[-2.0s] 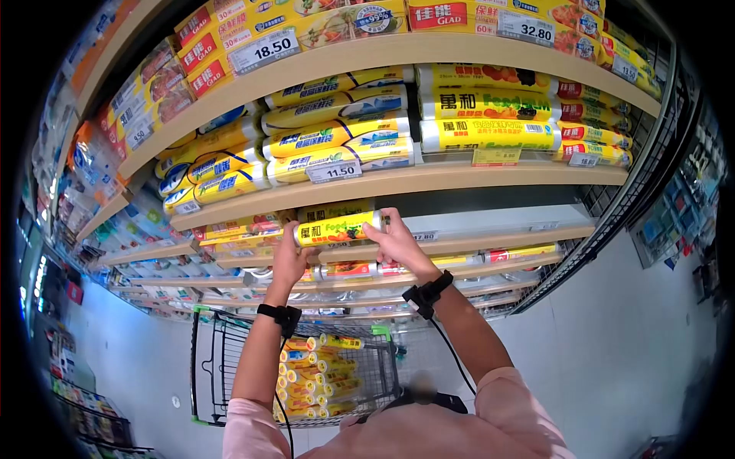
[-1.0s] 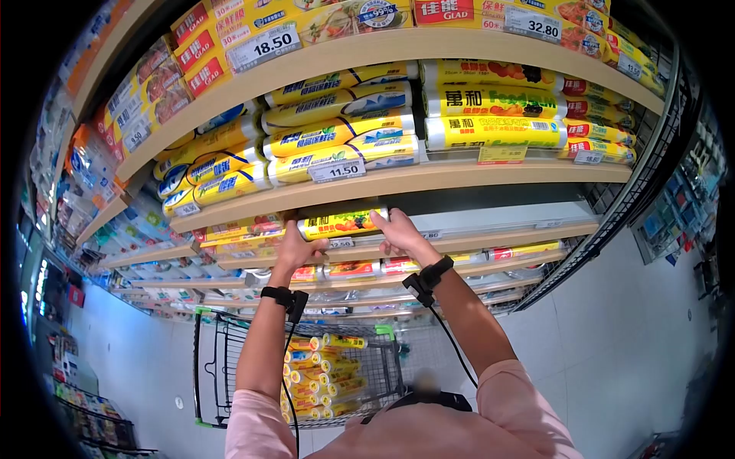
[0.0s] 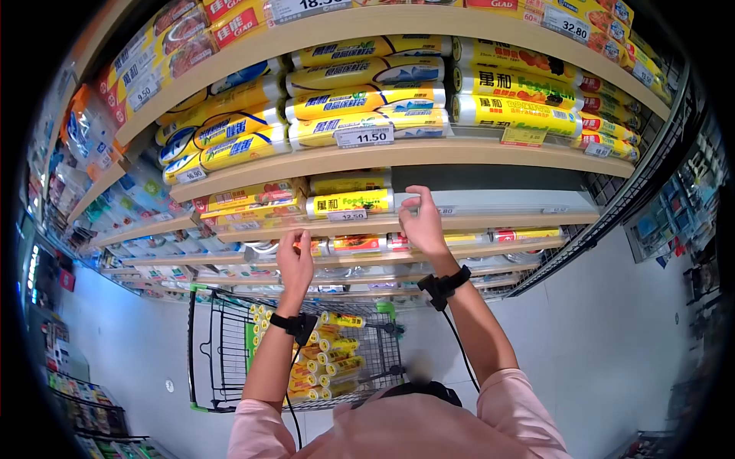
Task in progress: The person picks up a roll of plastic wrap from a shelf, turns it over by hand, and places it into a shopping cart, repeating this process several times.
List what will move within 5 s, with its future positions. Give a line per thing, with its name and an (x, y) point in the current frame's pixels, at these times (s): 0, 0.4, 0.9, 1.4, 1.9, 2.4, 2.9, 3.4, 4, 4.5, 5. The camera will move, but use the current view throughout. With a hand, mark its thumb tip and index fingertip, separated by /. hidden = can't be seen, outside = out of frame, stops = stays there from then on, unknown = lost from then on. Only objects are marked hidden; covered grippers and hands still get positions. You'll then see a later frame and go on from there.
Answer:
yellow plastic wrap roll: (343, 320) (343, 320) (343, 320) (343, 320) (346, 321) (350, 333) (326, 321) (301, 312) (294, 309) stops
left hand: (306, 234)/(304, 234) (281, 327)/(280, 330) (272, 376)/(270, 371) (271, 397)/(268, 393) (280, 401)/(278, 398) (284, 385)/(283, 381) (264, 339)/(264, 319) (239, 333)/(240, 311) (238, 333)/(234, 314) (233, 339)/(221, 309) (230, 339)/(220, 315)
right hand: (401, 210)/(407, 193) (397, 331)/(400, 324) (367, 362)/(368, 355) (337, 354)/(337, 341) (326, 323)/(319, 316) (344, 332)/(356, 320) (345, 319)/(343, 324) (316, 330)/(322, 304) (311, 328)/(312, 307) (296, 330)/(306, 296) (301, 320)/(310, 294)

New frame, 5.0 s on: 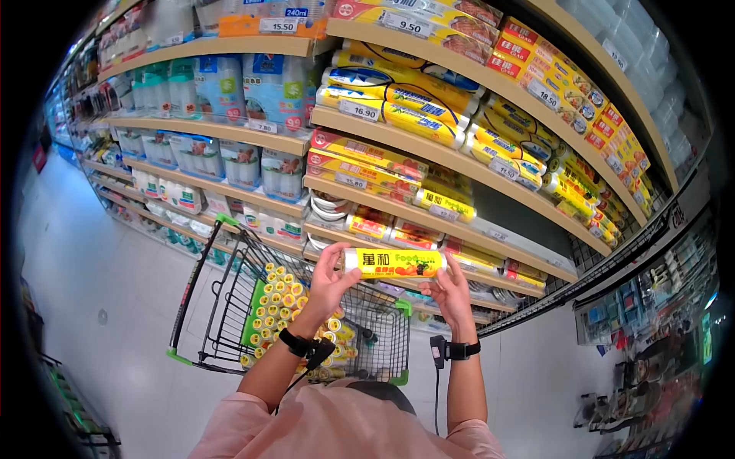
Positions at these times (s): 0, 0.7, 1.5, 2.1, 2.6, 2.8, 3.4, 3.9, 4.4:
yellow plastic wrap roll: (394, 264) (399, 270) (403, 277) (400, 276) (417, 287) (430, 289) (471, 199) (453, 168) (447, 170)
left hand: (357, 271)/(348, 245) (386, 295)/(370, 253) (395, 299)/(381, 258) (355, 259)/(367, 270) (383, 283)/(382, 273) (401, 289)/(397, 267) (382, 285)/(376, 273) (368, 287)/(362, 278) (370, 286)/(367, 281)
right hand: (442, 269)/(442, 253) (435, 276)/(433, 259) (432, 287)/(437, 261) (439, 289)/(449, 259) (456, 291)/(448, 286) (467, 290)/(460, 289) (500, 220)/(492, 220) (481, 171)/(479, 165) (485, 186)/(483, 177)

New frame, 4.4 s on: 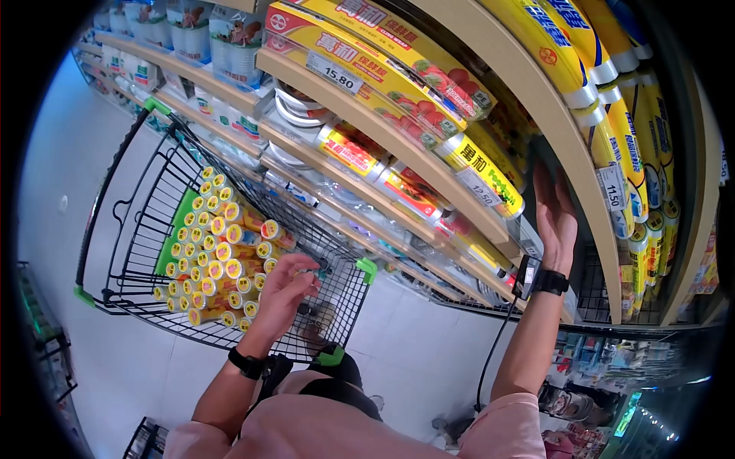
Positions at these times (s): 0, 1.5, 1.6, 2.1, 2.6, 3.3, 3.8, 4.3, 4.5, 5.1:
yellow plastic wrap roll: hidden (269, 248) (269, 248) (314, 294) (331, 301) (317, 322) (301, 324) (316, 325) (307, 320) (295, 348)
left hand: (308, 275)/(308, 261) (150, 337)/(150, 335) (153, 343)/(153, 341) (170, 316)/(170, 311) (244, 318)/(244, 271) (200, 275)/(237, 278) (168, 282)/(205, 303) (226, 338)/(231, 279) (213, 316)/(219, 269) (195, 279)/(226, 303)
right hand: (561, 184)/(561, 166) (273, 283)/(267, 260) (274, 278)/(269, 262) (320, 294)/(336, 283) (398, 323)/(379, 321) (401, 357)/(414, 322) (395, 373)/(409, 327) (428, 343)/(399, 336) (435, 349)/(384, 342) (388, 423)/(398, 358)

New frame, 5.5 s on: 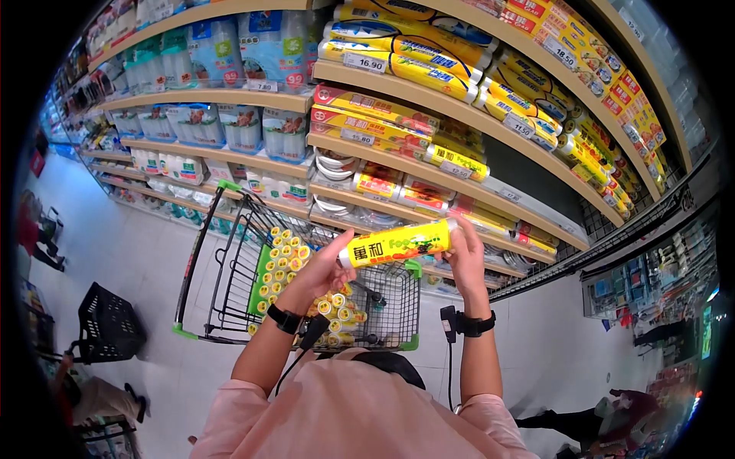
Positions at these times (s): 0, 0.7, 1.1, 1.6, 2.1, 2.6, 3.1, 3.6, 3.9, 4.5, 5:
yellow plastic wrap roll: (397, 243) (406, 248) (417, 247) (438, 252) (440, 251) (477, 205) (483, 133) (464, 122) (463, 124) hidden hidden
left hand: (351, 233)/(362, 255) (400, 272)/(397, 224) (388, 275)/(383, 243) (406, 281)/(400, 248) (419, 263)/(416, 234) (428, 259)/(419, 240) (402, 276)/(395, 268) (382, 276)/(377, 270) (375, 267)/(372, 264) (304, 287)/(303, 286) (275, 313)/(274, 314)
right hand: (455, 230)/(450, 215) (431, 239)/(413, 237) (446, 253)/(456, 220) (474, 259)/(481, 229) (477, 256)/(468, 246) (514, 217)/(506, 215) (512, 145)/(503, 147) (495, 132)/(493, 125) (502, 161)/(499, 156) (409, 305)/(408, 303) (351, 303)/(347, 286)

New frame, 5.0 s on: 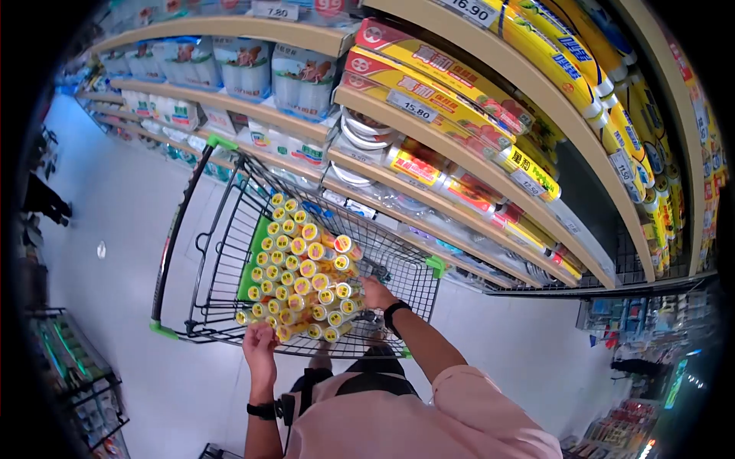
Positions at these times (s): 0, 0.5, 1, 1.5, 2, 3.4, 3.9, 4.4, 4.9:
yellow plastic wrap roll: (347, 266) (350, 264) (353, 262) (420, 285) (468, 309) (472, 306) (452, 297) (440, 306) (463, 305)
left hand: (268, 328)/(267, 328) (268, 344)/(267, 344) (281, 335)/(280, 335) (346, 301)/(344, 291) (430, 320)/(435, 289) (388, 289)/(398, 273) (378, 284)/(404, 314) (427, 322)/(420, 277) (425, 307)/(421, 267)
right hand: (358, 302)/(357, 279) (341, 264)/(337, 258) (363, 265)/(359, 259) (434, 291)/(437, 278) (518, 304)/(505, 292) (502, 328)/(517, 266) (445, 327)/(455, 275) (425, 339)/(461, 282) (492, 325)/(498, 297)

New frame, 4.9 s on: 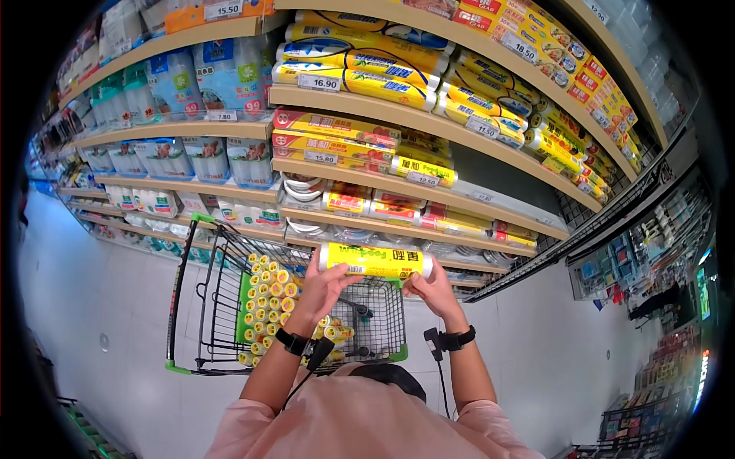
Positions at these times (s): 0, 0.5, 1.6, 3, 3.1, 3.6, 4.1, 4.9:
yellow plastic wrap roll: (376, 262) (374, 253) (396, 267) (424, 258) (429, 243) (455, 158) (429, 139) (428, 142)
left hand: (344, 265)/(339, 245) (361, 270)/(361, 255) (374, 300)/(359, 262) (389, 262)/(373, 240) (381, 256)/(368, 239) (366, 284)/(358, 274) (353, 292)/(347, 283) (338, 297)/(332, 291)
right hand: (411, 275)/(411, 257) (406, 276)/(418, 250) (412, 267)/(412, 259) (461, 255)/(452, 255) (469, 244)/(459, 244) (483, 171)/(475, 174) (466, 135)/(461, 139) (451, 135)/(451, 136)

